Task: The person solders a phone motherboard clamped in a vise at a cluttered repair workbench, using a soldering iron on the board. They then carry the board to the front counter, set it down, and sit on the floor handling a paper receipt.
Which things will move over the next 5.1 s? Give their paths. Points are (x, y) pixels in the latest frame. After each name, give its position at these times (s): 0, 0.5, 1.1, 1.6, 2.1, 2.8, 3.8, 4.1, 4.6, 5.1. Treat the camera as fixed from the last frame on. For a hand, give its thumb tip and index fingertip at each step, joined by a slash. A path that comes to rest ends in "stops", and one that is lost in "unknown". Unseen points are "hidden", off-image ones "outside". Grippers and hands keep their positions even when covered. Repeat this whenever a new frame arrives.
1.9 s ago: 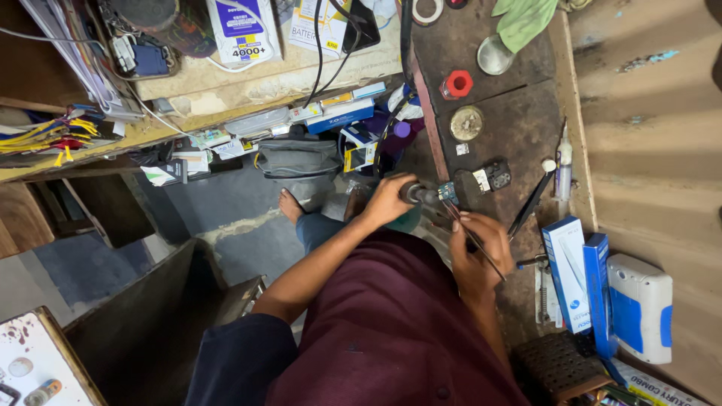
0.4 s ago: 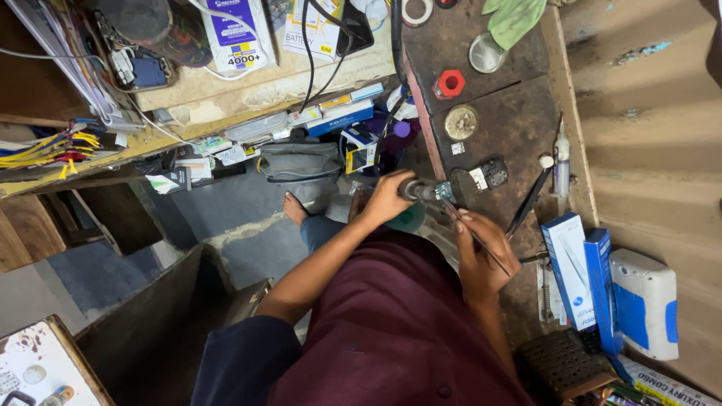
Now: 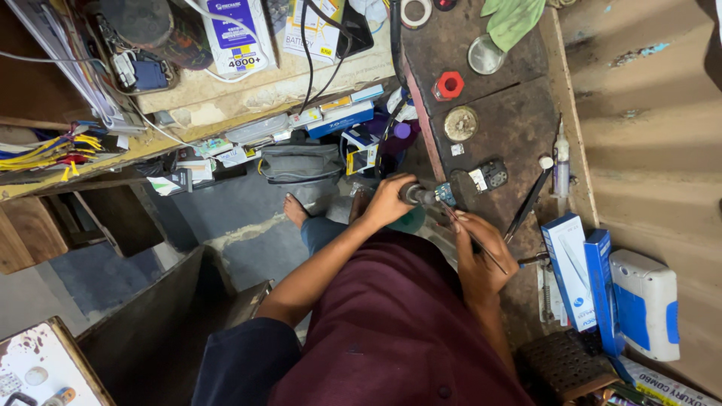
silver tweezers: (477, 241) (475, 242) (465, 246) (465, 244) (466, 244) (464, 244) (478, 236) (479, 243) (475, 240) (494, 223)
right hand: (456, 222)/(465, 217) (454, 222)/(462, 218) (447, 224)/(452, 219) (449, 224)/(453, 218) (449, 224)/(453, 218) (448, 225)/(452, 219) (463, 224)/(472, 217) (457, 225)/(467, 220) (455, 223)/(466, 220) (457, 244)/(493, 213)

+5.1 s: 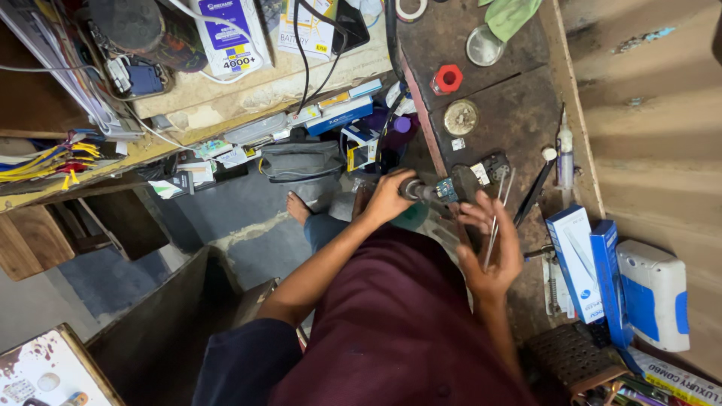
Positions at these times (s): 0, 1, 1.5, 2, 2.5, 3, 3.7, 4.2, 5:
black hot air gun: (414, 188) (414, 188) (413, 186) (414, 191) (412, 190) (412, 189) (413, 190) (409, 191) (398, 207)
silver tweezers: (498, 218) (422, 248) (416, 235) (417, 233) (416, 233) (417, 234) (418, 238) (414, 237) (407, 256)
left hand: (419, 197)/(416, 181) (418, 195)/(414, 180) (416, 193)/(414, 177) (415, 197)/(414, 182) (414, 197)/(413, 183) (415, 197)/(413, 181) (416, 197)/(413, 182) (414, 199)/(411, 180) (404, 206)/(401, 197)
right hand: (460, 239)/(497, 207) (423, 255)/(419, 234) (419, 239)/(413, 222) (419, 235)/(413, 219) (417, 235)/(412, 221) (418, 236)/(413, 221) (419, 238)/(413, 224) (417, 238)/(411, 224) (407, 258)/(402, 247)

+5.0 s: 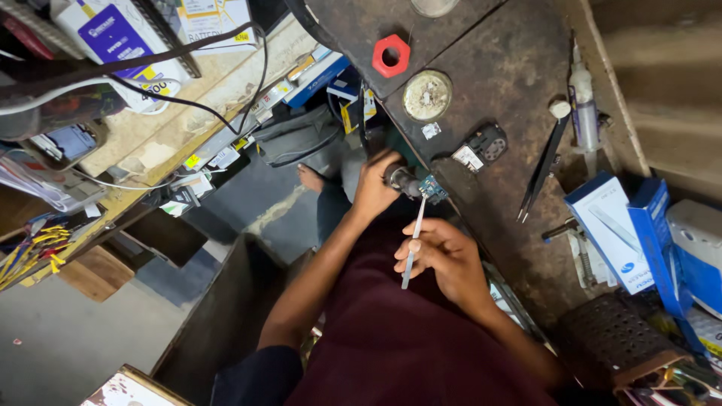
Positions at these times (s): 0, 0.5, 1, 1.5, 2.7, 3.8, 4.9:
black hot air gun: (399, 178) (404, 188) (404, 191) (408, 193) stops
silver tweezers: (415, 241) (416, 248) (418, 274) (499, 298) (480, 283) stops
left hand: (406, 175)/(400, 167) (409, 184)/(401, 169) (413, 186)/(407, 171) (419, 189)/(413, 173) (422, 191)/(412, 175) stops
right hand: (415, 244)/(407, 231) (413, 256)/(406, 239) (425, 289)/(420, 249) (467, 289)/(474, 271) (447, 264)/(462, 249) stops

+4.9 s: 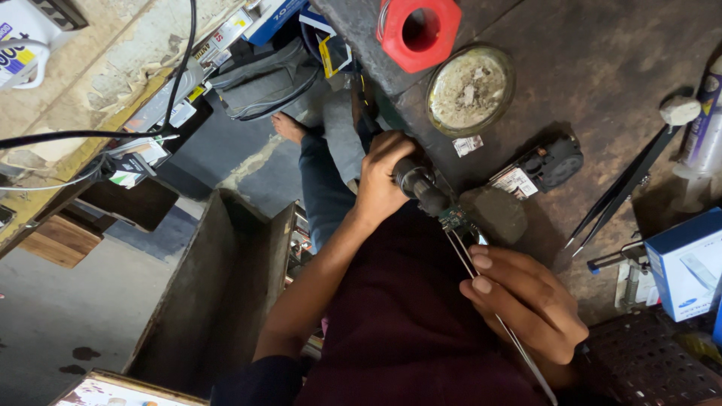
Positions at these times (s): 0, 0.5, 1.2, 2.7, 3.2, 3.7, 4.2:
silver tweezers: (499, 316) (496, 316) (523, 318) (523, 304) (522, 304) (518, 305) (514, 303)
right hand: (458, 280)/(481, 275) (455, 280)/(477, 274) (475, 283)/(500, 285) (488, 275)/(517, 279) (487, 273)/(516, 278) (479, 275)/(508, 279) (479, 275)/(506, 279)

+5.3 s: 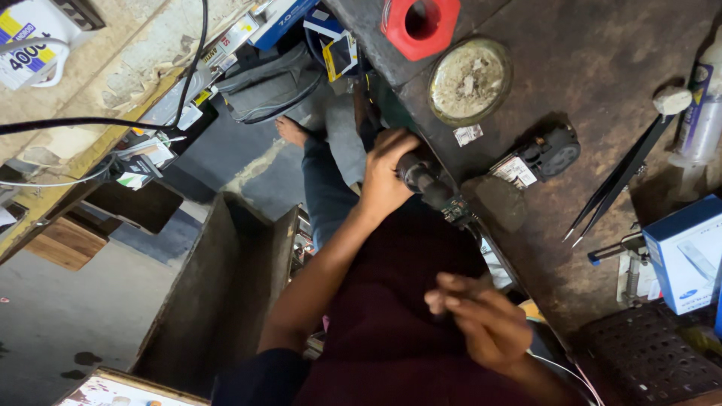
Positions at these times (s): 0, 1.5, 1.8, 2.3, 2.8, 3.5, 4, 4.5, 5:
black hot air gun: (415, 171) (408, 172) (409, 173) (408, 173) (407, 172) (409, 174) (405, 174) (402, 173) (301, 193)
silver tweezers: (441, 302) (427, 259) (428, 259) (428, 261) (431, 264) (432, 265) (426, 266) (424, 267) (425, 272)
left hand: (427, 164)/(418, 144) (422, 165)/(408, 149) (424, 163)/(409, 146) (424, 163)/(409, 148) (423, 164)/(410, 150) (423, 165)/(411, 151) (416, 165)/(405, 147) (415, 164)/(412, 144) (352, 164)/(335, 167)
right hand: (459, 311)/(451, 292) (431, 269)/(419, 239) (431, 267)/(420, 240) (431, 269)/(420, 242) (434, 270)/(424, 244) (438, 271)/(424, 246) (431, 272)/(418, 249) (429, 274)/(416, 249) (428, 281)/(417, 258)

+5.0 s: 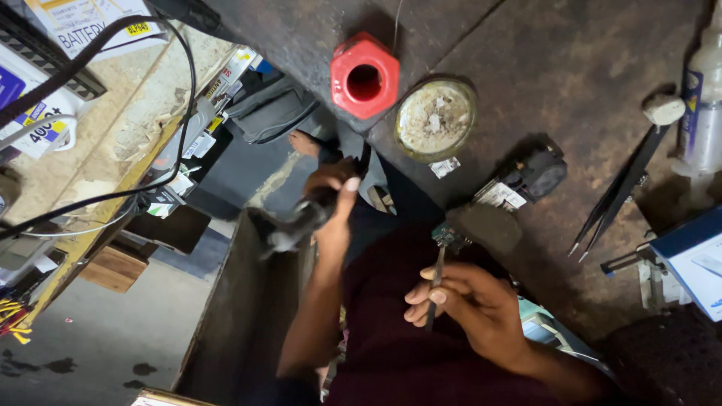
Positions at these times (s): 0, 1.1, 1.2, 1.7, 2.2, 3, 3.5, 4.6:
black hot air gun: (309, 214) (261, 251) stops
left hand: (356, 181)/(339, 186) (297, 226)/(286, 228) (298, 226)/(285, 229) stops

